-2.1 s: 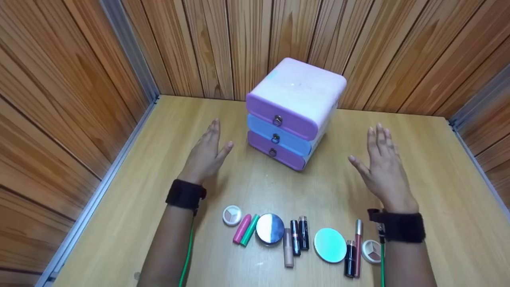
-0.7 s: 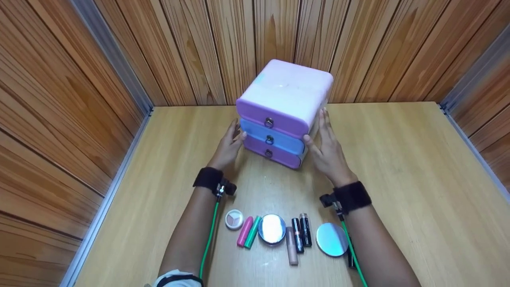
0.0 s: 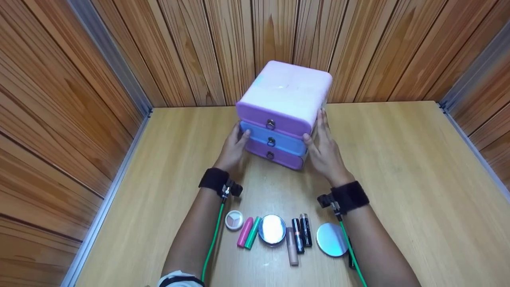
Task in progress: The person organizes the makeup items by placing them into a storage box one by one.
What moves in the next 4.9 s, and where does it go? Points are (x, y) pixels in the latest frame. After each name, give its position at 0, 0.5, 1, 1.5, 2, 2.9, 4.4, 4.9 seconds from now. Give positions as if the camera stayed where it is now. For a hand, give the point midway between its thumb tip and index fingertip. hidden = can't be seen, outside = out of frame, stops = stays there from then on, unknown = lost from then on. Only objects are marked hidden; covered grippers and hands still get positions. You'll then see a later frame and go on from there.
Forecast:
pink three-drawer storage box: (284, 112) (290, 116) (298, 120) (301, 120) stops
purple drawer with ring pull: (273, 123) (273, 123) (273, 123) (273, 123) (273, 123) (296, 139) (292, 159) (295, 158)
left hand: (249, 123) (257, 135) (264, 144) (268, 142) (269, 140) (267, 141) stops
right hand: (317, 122) (332, 127) (345, 127) (349, 128) (324, 143) (309, 151) (311, 189) (314, 193)

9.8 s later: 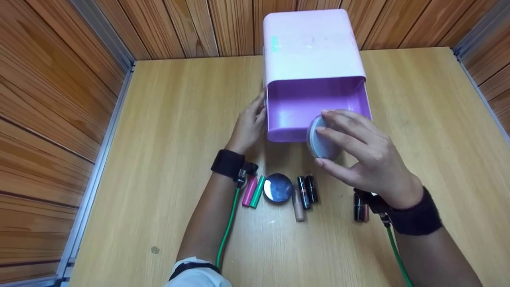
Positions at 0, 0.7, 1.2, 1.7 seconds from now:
round iridescent mint compact: (325, 138) (305, 109) (298, 103) (297, 114)
right hand: (322, 146) (299, 114) (291, 103) (289, 111)

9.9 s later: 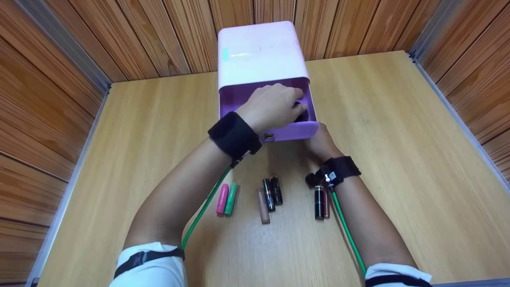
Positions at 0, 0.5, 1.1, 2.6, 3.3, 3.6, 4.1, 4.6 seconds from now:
purple drawer with ring pull: (268, 112) (268, 112) (268, 112) (268, 113) (268, 104) (267, 101) (266, 95) (264, 92)
round black glossy compact: (299, 113) (285, 109) (285, 109) (285, 109) (285, 109) (285, 109) hidden hidden
left hand: (305, 108) (293, 96) (236, 115) (228, 135) (229, 120) (229, 114) (229, 105) (227, 101)
right hand: (302, 128) (303, 130) (303, 129) (304, 126) (298, 116) stops

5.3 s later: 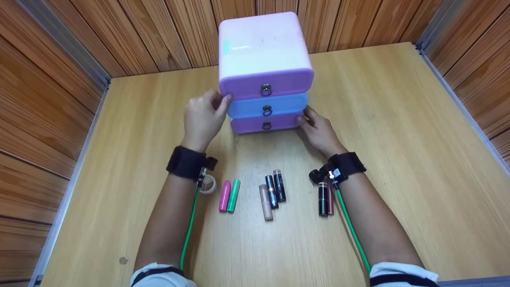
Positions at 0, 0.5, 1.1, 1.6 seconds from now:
left hand: (231, 101) (253, 116) (270, 118) (268, 117)

